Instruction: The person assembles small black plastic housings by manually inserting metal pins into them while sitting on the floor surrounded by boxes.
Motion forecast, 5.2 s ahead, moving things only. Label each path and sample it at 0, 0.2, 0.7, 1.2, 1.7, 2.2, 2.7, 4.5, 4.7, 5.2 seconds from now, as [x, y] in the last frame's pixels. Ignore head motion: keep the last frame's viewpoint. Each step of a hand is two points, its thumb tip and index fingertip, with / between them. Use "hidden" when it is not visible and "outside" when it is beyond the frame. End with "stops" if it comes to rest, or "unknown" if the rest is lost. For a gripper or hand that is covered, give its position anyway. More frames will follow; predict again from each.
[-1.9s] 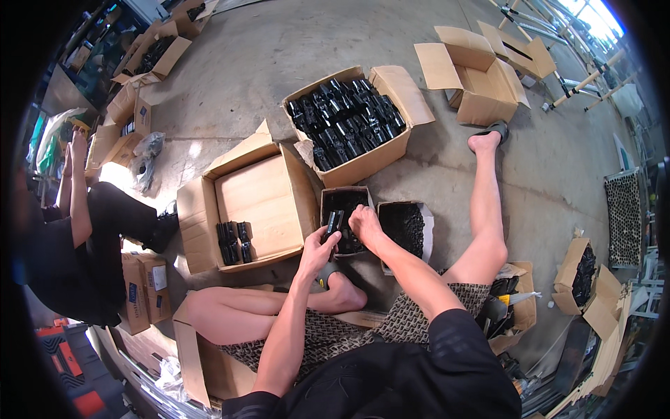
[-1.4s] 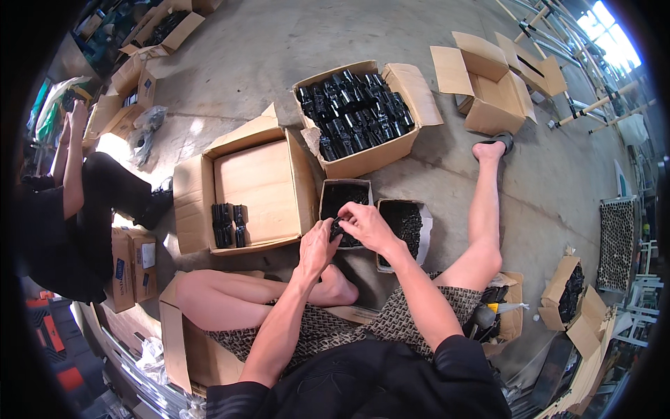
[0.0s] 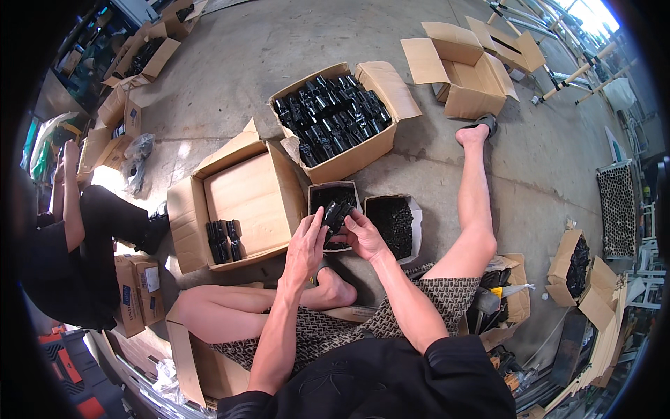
black plastic housing: [334, 218] [334, 218] [331, 219] [323, 227] [320, 227] [325, 222] [323, 220] [322, 217] [324, 218] [326, 230]
left hand: [326, 230]/[322, 208] [326, 229]/[325, 208] [326, 228]/[323, 209] [319, 223]/[330, 221] [317, 223]/[325, 217] [323, 224]/[325, 213] [324, 223]/[323, 211] [323, 223]/[321, 211] stops
right hand: [346, 218]/[341, 210] [342, 219]/[338, 213] [337, 220]/[334, 217] [381, 224]/[384, 219] [387, 231]/[389, 230] [337, 220]/[337, 215] [334, 223]/[335, 218] [332, 217]/[334, 222] [334, 216]/[336, 220] [330, 209]/[330, 213]

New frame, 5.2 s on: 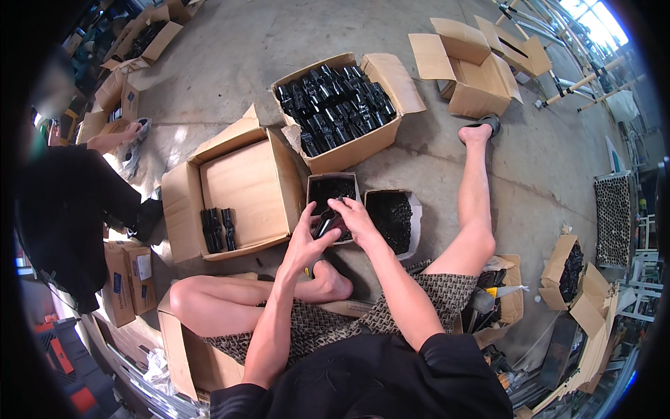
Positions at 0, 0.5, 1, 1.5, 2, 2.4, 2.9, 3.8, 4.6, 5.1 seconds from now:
black plastic housing: [326, 221] [308, 202] [347, 228] [325, 216] [326, 220] [333, 213] [334, 213] [316, 215] [324, 211] [322, 211]
left hand: [334, 226]/[320, 206] [314, 212]/[311, 195] [353, 241]/[344, 226] [328, 226]/[318, 212] [329, 228]/[321, 212] [331, 224]/[328, 200] [323, 224]/[327, 200] [314, 211]/[320, 204] [324, 214]/[324, 203] [322, 213]/[320, 200]
right hand: [331, 199]/[329, 204] [316, 196]/[315, 213] [337, 221]/[338, 220] [355, 204]/[357, 204] [327, 215]/[328, 211] [351, 208]/[342, 199] [347, 208]/[341, 200] [379, 233]/[382, 229] [335, 217]/[335, 210] [334, 215]/[333, 209]

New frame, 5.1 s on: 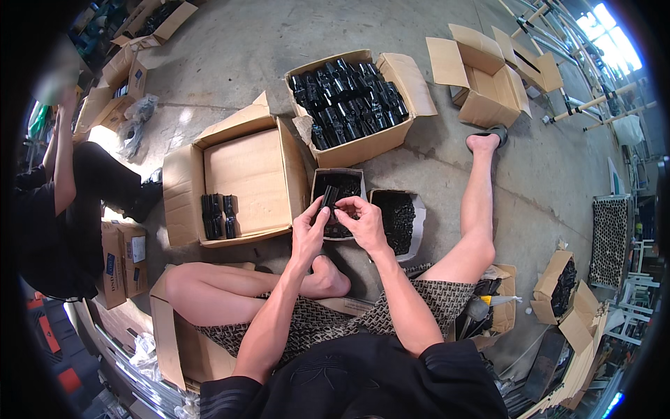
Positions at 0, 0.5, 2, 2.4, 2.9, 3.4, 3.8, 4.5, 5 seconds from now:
black plastic housing: [327, 206] [324, 206] [326, 204] [328, 205] [331, 206] [342, 220] [348, 198] [376, 103] hidden
left hand: [327, 208]/[325, 195] [323, 208]/[321, 197] [326, 208]/[323, 195] [327, 209]/[326, 197] [331, 213]/[329, 201] [342, 227]/[335, 203] [328, 217]/[320, 196] [268, 261]/[266, 262] [263, 260]/[262, 259]
right hand: [338, 211]/[338, 205] [334, 207]/[333, 207] [337, 206]/[336, 206] [337, 208]/[340, 212] [339, 206]/[341, 211] [350, 206]/[350, 214] [373, 184]/[370, 190] [379, 112]/[376, 113] [361, 178]/[359, 177]

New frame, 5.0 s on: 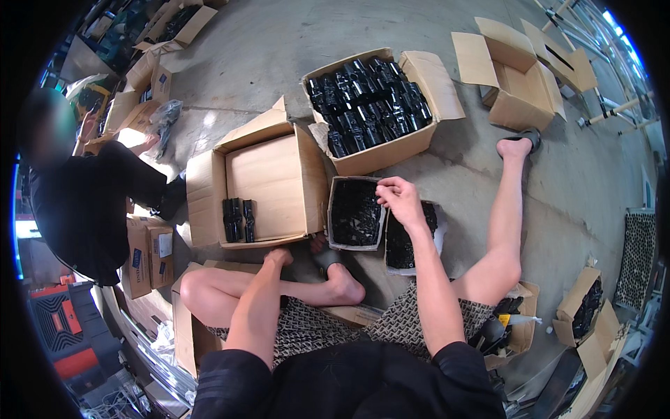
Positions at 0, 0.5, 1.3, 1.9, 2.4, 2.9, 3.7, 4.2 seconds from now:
black plastic housing half: [249, 220] [249, 220] [254, 214] [254, 214] [247, 215] [251, 214] [294, 217] [312, 231]
black plastic housing half: [237, 219] [237, 219] [237, 219] [240, 216] hidden hidden [289, 220] [301, 239]
left hand: [286, 260]/[285, 259] [334, 236]/[335, 235] [257, 218]/[254, 216] [252, 215]/[248, 212] [245, 213]/[240, 210] [257, 218]/[249, 215] [308, 210]/[300, 212] [316, 235]/[317, 223]
right hand: [380, 187]/[379, 185] [340, 246]/[337, 229] [341, 240]/[334, 225] [360, 233]/[356, 231] [357, 234]/[354, 231] [357, 236]/[355, 232] [331, 216]/[326, 212] [329, 227]/[324, 223]

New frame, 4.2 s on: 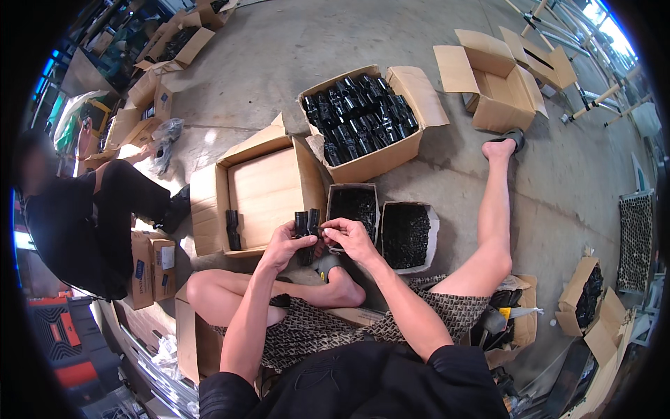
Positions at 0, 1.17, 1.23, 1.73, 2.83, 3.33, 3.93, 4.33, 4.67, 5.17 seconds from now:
black plastic housing half: [312, 231] [332, 242] [334, 241] [335, 239] [333, 228] [333, 227] [333, 227] [333, 232] [343, 232] [340, 228]
black plastic housing half: [303, 236] [316, 242] [316, 243] [328, 237] [326, 227] [328, 226] [328, 226] [328, 233] [340, 231] [338, 227]
left hand: [316, 237]/[316, 227] [325, 240]/[322, 225] [325, 238]/[325, 225] [323, 233]/[326, 223] [330, 234]/[329, 213] [327, 234]/[329, 216] [328, 235]/[329, 220] [341, 246]/[327, 224] [339, 246]/[331, 220] [342, 238]/[342, 222]
right hand: [328, 230]/[323, 228] [340, 232]/[334, 227] [339, 231]/[332, 226] [344, 231]/[338, 225] [345, 229]/[340, 222] [349, 225]/[342, 219] [343, 227]/[341, 221] [335, 230]/[334, 226] [336, 230]/[337, 229] [410, 227]/[413, 222]

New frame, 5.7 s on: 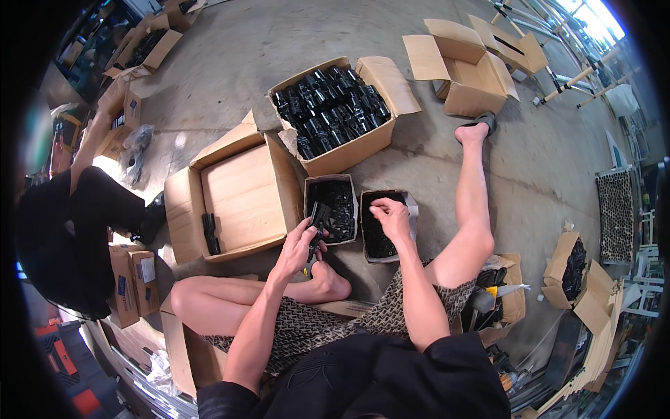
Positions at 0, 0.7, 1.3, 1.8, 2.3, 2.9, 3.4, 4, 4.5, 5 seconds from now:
black plastic housing half: [318, 223] [315, 216] [317, 218] [318, 217] [318, 216] [320, 217] [318, 219] [315, 221] [307, 238] [303, 236]
black plastic housing half: [314, 222] [312, 216] [314, 218] [315, 216] [315, 215] [317, 217] [315, 218] [312, 220] [305, 239] [301, 237]
left hand: [315, 227]/[322, 220] [313, 224]/[314, 211] [311, 225]/[318, 222] [311, 225]/[318, 225] [315, 226]/[312, 213] [317, 227]/[314, 214] [315, 228]/[312, 217] [314, 233]/[311, 223] [314, 243]/[311, 233] [312, 239]/[311, 230]
right hand: [372, 210]/[374, 206] [325, 224]/[326, 217] [327, 225]/[328, 219] [327, 224]/[329, 219] [326, 222]/[328, 220] [328, 219]/[331, 224] [324, 226]/[330, 227] [322, 219]/[327, 229] [342, 200]/[346, 195] [344, 205]/[347, 200]

